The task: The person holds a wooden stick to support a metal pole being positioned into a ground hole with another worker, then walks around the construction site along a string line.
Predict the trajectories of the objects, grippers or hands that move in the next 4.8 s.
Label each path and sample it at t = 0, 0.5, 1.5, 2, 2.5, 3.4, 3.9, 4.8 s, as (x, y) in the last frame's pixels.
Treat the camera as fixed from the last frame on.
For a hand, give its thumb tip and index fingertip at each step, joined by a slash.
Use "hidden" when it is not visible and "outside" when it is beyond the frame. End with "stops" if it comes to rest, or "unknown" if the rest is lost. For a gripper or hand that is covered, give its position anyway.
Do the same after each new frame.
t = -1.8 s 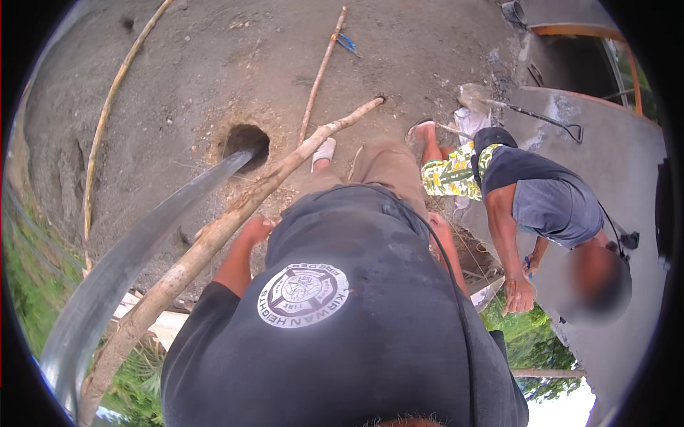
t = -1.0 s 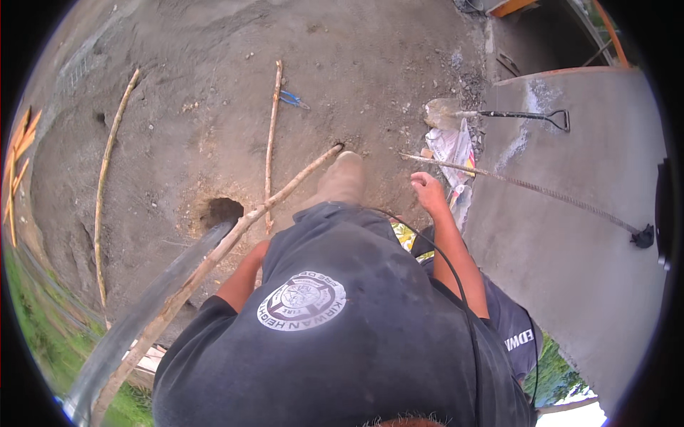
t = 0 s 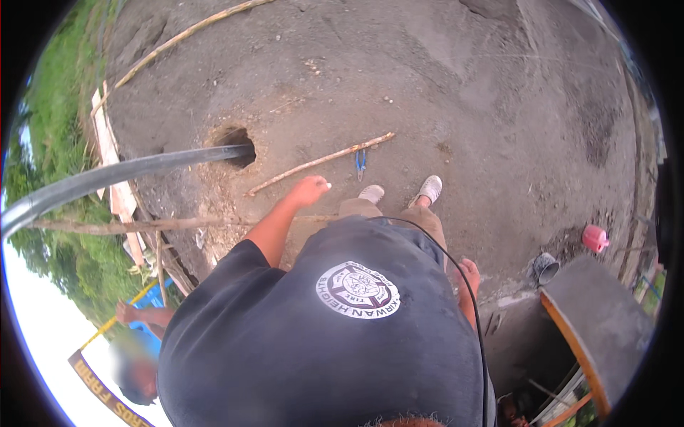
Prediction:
left hand: (327, 188)/(323, 189) (352, 257)/(346, 260) (372, 226)/(370, 232) (420, 230)/(417, 235) (420, 229)/(417, 235) (418, 224)/(412, 230) stops
right hand: (462, 266)/(463, 261) (532, 178)/(529, 173) (514, 125)/(511, 123) (516, 95)/(510, 91) (518, 96)/(513, 93) (517, 99)/(513, 98) (516, 100)/(513, 98) (521, 106)/(517, 103)

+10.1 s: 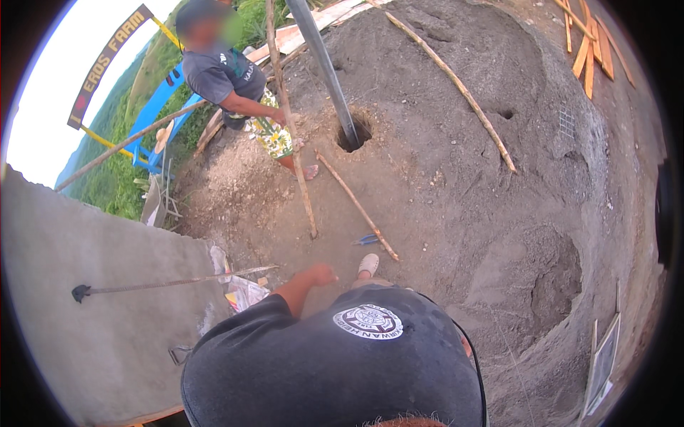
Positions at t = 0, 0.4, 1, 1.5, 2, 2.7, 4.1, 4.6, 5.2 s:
right hand: (457, 342)/(458, 338) (456, 342)/(457, 340) (457, 342)/(458, 339) (456, 342)/(456, 339) (456, 342)/(456, 340) (456, 343)/(457, 341) (459, 342)/(459, 340) (456, 343)/(457, 340) (452, 324)/(453, 322)

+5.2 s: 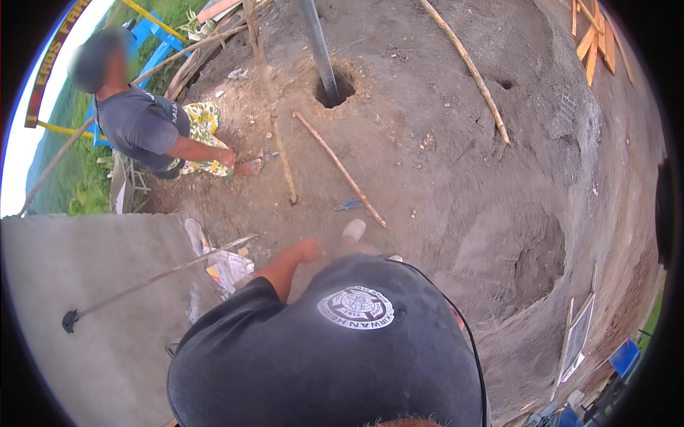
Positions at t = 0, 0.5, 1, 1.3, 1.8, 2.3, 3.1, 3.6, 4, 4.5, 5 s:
left hand: (323, 256)/(317, 253) (305, 227)/(299, 227) (319, 211)/(312, 213) (338, 181)/(331, 184) (334, 149)/(327, 153) (331, 84)/(326, 90) (340, 125)/(332, 131) (340, 102)/(334, 109) (334, 113)/(327, 117) stops
right hand: (450, 310)/(450, 308) (460, 286)/(461, 281) (464, 259)/(465, 257) (496, 194)/(495, 191) (494, 152)/(493, 152) (474, 89)/(473, 88) (485, 130)/(484, 129) (483, 132)/(482, 131) (479, 129)/(477, 128) (478, 124)/(477, 124) (473, 122)/(471, 120)

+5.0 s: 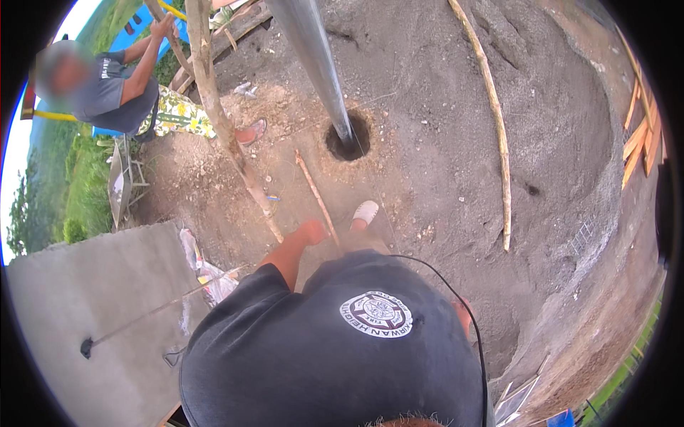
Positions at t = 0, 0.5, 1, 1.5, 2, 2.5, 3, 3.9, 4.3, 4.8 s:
small white cigarette-like stub: hidden hidden hidden hidden hidden hidden hidden (452, 318) (443, 349) (434, 377)
left hand: (329, 236)/(321, 235) (331, 230)/(324, 229) (334, 231)/(327, 230) (337, 225)/(329, 224) (337, 217)/(329, 215) (339, 198)/(331, 198) (364, 207)/(359, 201) (452, 320)/(455, 312) (448, 313)/(452, 305) (434, 380)/(439, 373)
right hand: (457, 302)/(459, 296) (455, 300)/(458, 293) (455, 303)/(456, 297) (458, 299)/(460, 294) (447, 298)/(450, 294) (434, 295)/(438, 293) (417, 330)/(420, 327) (354, 396)/(356, 396) (321, 368)/(321, 366) (318, 362)/(319, 358)

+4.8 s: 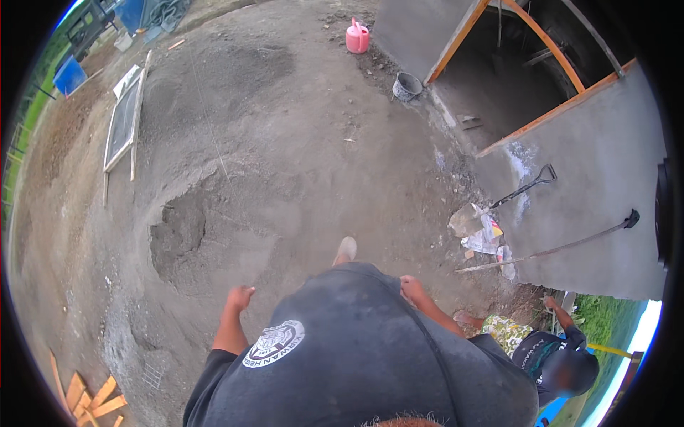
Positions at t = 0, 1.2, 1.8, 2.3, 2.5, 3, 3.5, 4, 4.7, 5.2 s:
small white cigarette-like stub: (253, 288) (296, 83) (278, 110) (258, 30) (262, 34) (275, 22) (259, 18) (253, 5) outside outside
left hand: (253, 291)/(249, 291) (297, 82)/(292, 84) (278, 107)/(271, 115) (259, 28)/(256, 33) (263, 32)/(258, 38) (276, 20)/(273, 25) (260, 16)/(257, 21) (252, 4)/(250, 8) outside/(217, 1) outside/(210, 1)
right hand: (401, 285)/(399, 282) (408, 162)/(406, 164) (403, 36)/(404, 37) (370, 33)/(370, 35) (370, 30)/(371, 34) (359, 2)/(359, 4) outside outside outside outside

